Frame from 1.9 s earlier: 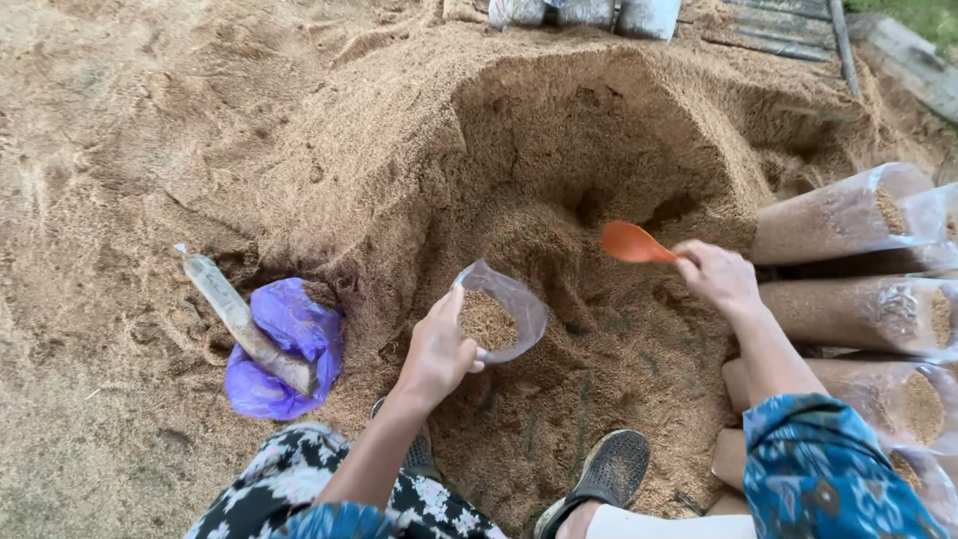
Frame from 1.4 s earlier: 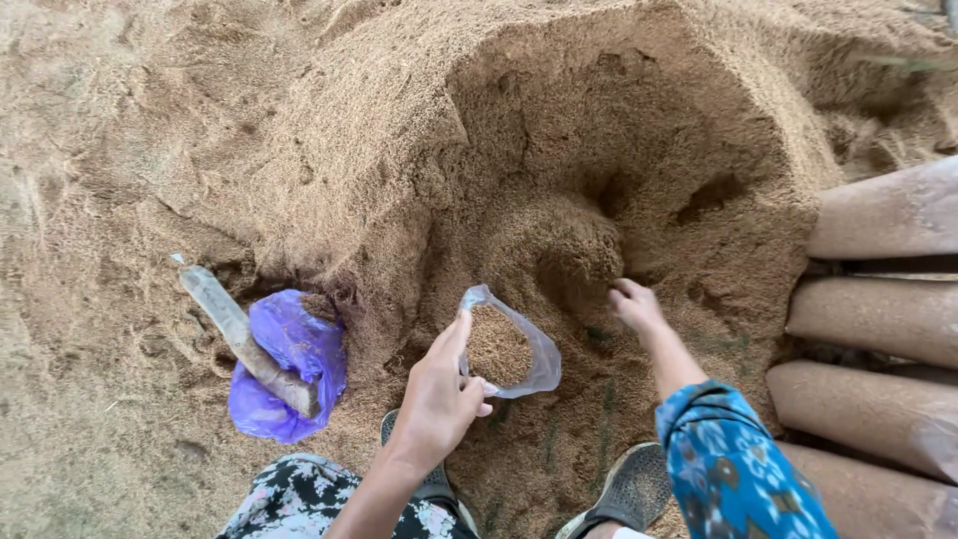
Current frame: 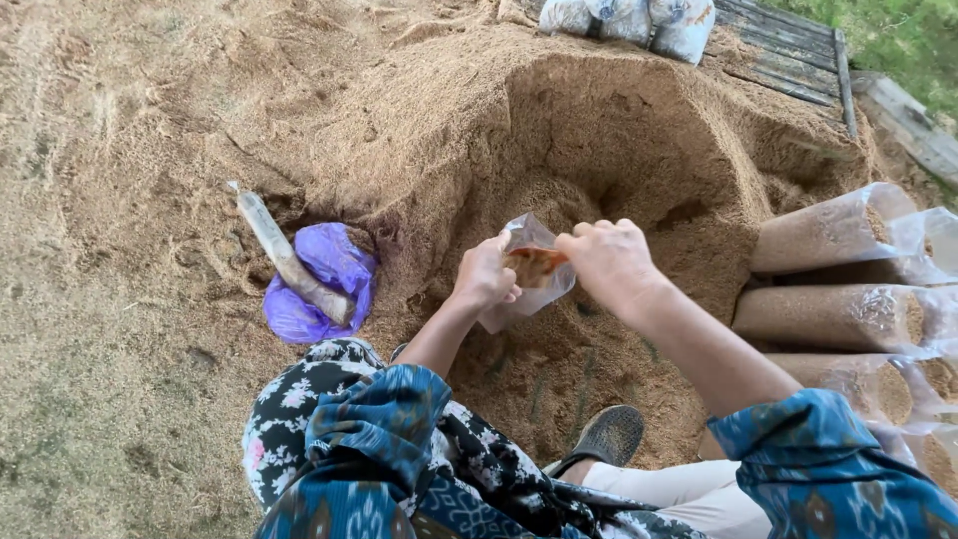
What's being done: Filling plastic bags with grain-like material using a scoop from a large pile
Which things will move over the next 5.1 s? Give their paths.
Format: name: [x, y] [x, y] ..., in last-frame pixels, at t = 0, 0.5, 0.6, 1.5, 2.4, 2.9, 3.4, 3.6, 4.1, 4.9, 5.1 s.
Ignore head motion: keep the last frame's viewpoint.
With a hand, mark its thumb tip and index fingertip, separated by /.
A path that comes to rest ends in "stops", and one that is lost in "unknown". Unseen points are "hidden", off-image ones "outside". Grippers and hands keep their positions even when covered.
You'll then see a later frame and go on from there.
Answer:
orange plastic scoop: [537, 262] [591, 234] [611, 244] [627, 317] [629, 277] [602, 294] hidden hidden hidden hidden hidden
clear plastic bag partly filled with grain: [530, 273] [526, 269] [526, 267] [609, 260] [631, 286] [616, 280] [619, 284] [616, 284] [623, 283] [608, 282] [606, 281]
left hand: [510, 272]/[508, 236] [507, 275]/[506, 248] [509, 278]/[509, 246] [568, 265]/[576, 230] [607, 274]/[588, 248] [593, 293]/[585, 302] [597, 293]/[591, 300] [594, 293]/[594, 302] [595, 288]/[587, 298] [592, 314]/[594, 331] [590, 314]/[593, 329]
right hand: [578, 256]/[568, 255] [643, 251]/[636, 242] [654, 272]/[650, 267] [628, 318]/[621, 317] [682, 291]/[663, 280] [616, 301]/[615, 300] [599, 297]/[597, 299] [593, 297]/[592, 296] [594, 295]/[593, 300] [603, 302]/[611, 308] [600, 298]/[604, 306]

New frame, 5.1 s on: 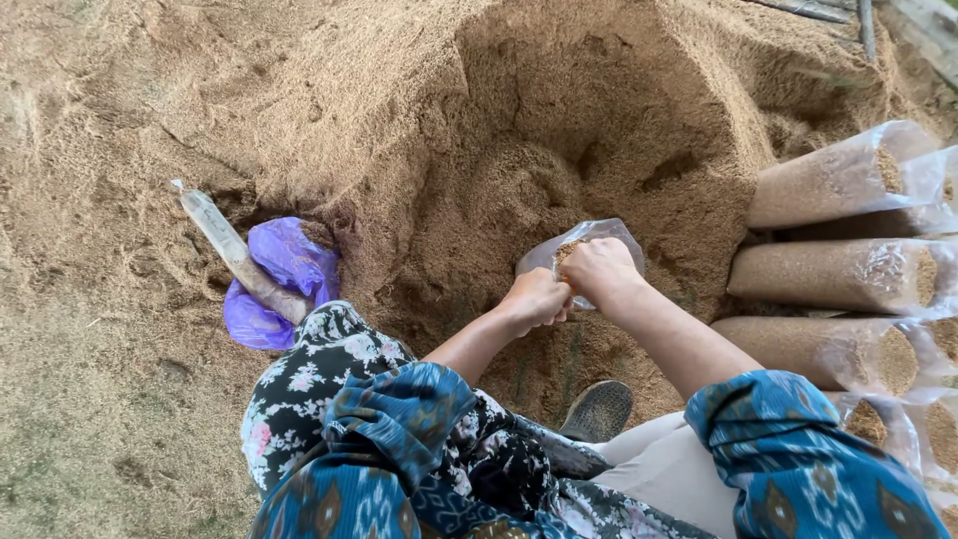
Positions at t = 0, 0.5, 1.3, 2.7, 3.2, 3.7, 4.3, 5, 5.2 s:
orange plastic scoop: hidden hidden [612, 263] [613, 246] [587, 288] [564, 273] [573, 268] [588, 279] [603, 252]
clear plastic bag partly filled with grain: [581, 258] [582, 261] [590, 273] [586, 289] [587, 293] [587, 290] [581, 289] [576, 294] [578, 282]
left hand: [565, 295]/[569, 310] [566, 295]/[569, 309] [556, 259]/[561, 249] [555, 275]/[548, 250] [551, 261]/[551, 263] [557, 260]/[561, 264] [555, 256]/[559, 250] [546, 263]/[570, 260] [544, 261]/[564, 257]
right hand: [577, 275]/[582, 283] [576, 272]/[575, 283] [658, 304]/[642, 293] [685, 279]/[672, 273] [640, 301]/[624, 301] [577, 287]/[572, 286] [591, 278]/[586, 279] [623, 335]/[606, 323] [639, 290]/[631, 299]

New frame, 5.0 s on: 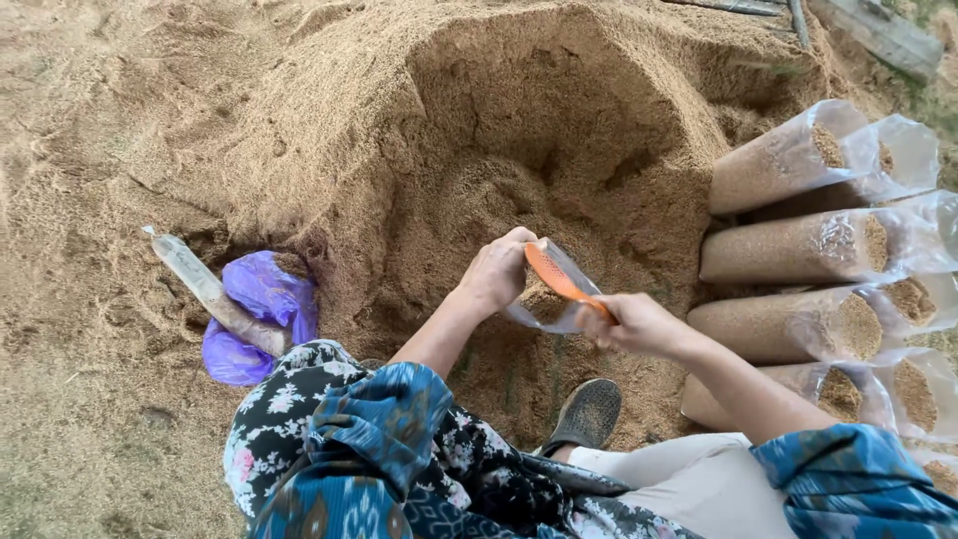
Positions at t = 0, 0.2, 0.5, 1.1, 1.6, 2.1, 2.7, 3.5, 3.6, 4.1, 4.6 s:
orange plastic scoop: [557, 275] [568, 248] [547, 255] [547, 262] [581, 270] [608, 209] [470, 301] [581, 293] [549, 299] [438, 289] [523, 282]
clear plastic bag partly filled with grain: [548, 292] [547, 280] [549, 291] [542, 293] [558, 284] [525, 270] [479, 212] [466, 268] [447, 257] [407, 194] [466, 227]
left hand: [515, 266]/[538, 260] [512, 263]/[532, 258] [516, 297]/[531, 284] [514, 288]/[534, 251] [516, 290]/[542, 247] [487, 272]/[511, 229] [436, 237]/[435, 179] [425, 289]/[427, 242] [415, 279]/[414, 234] [376, 233]/[355, 177] [435, 240]/[415, 194]
right hand: [595, 326]/[579, 316] [606, 281]/[599, 290] [597, 281]/[593, 283] [593, 286]/[582, 270] [618, 278]/[622, 289] [669, 233]/[643, 224] [502, 317]/[491, 305] [615, 308]/[605, 291] [588, 308]/[576, 293] [457, 305]/[451, 291] [530, 292]/[529, 280]

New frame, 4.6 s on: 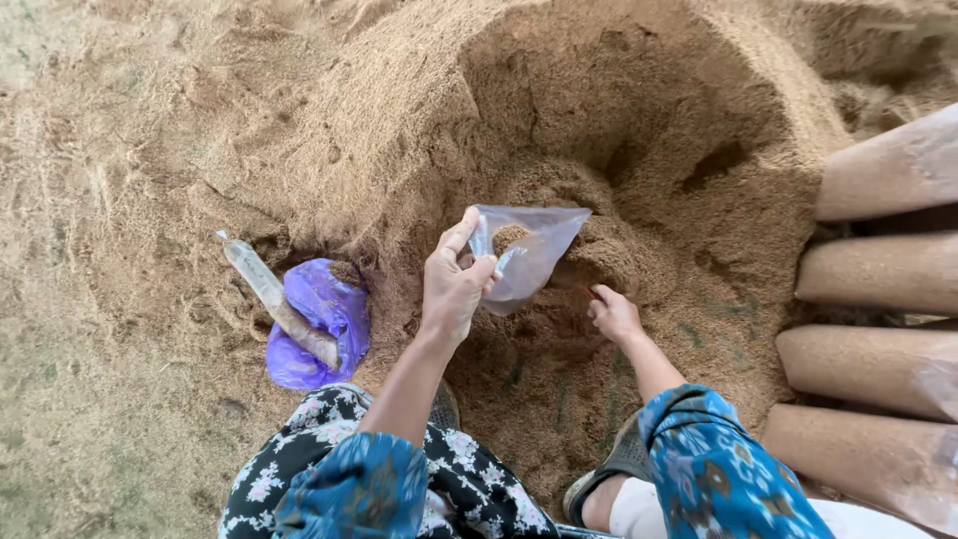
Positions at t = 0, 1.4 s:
orange plastic scoop: [585, 290] [602, 234]
left hand: [489, 268]/[468, 216] [464, 283]/[475, 235]
right hand: [592, 302]/[591, 288] [630, 273]/[629, 248]

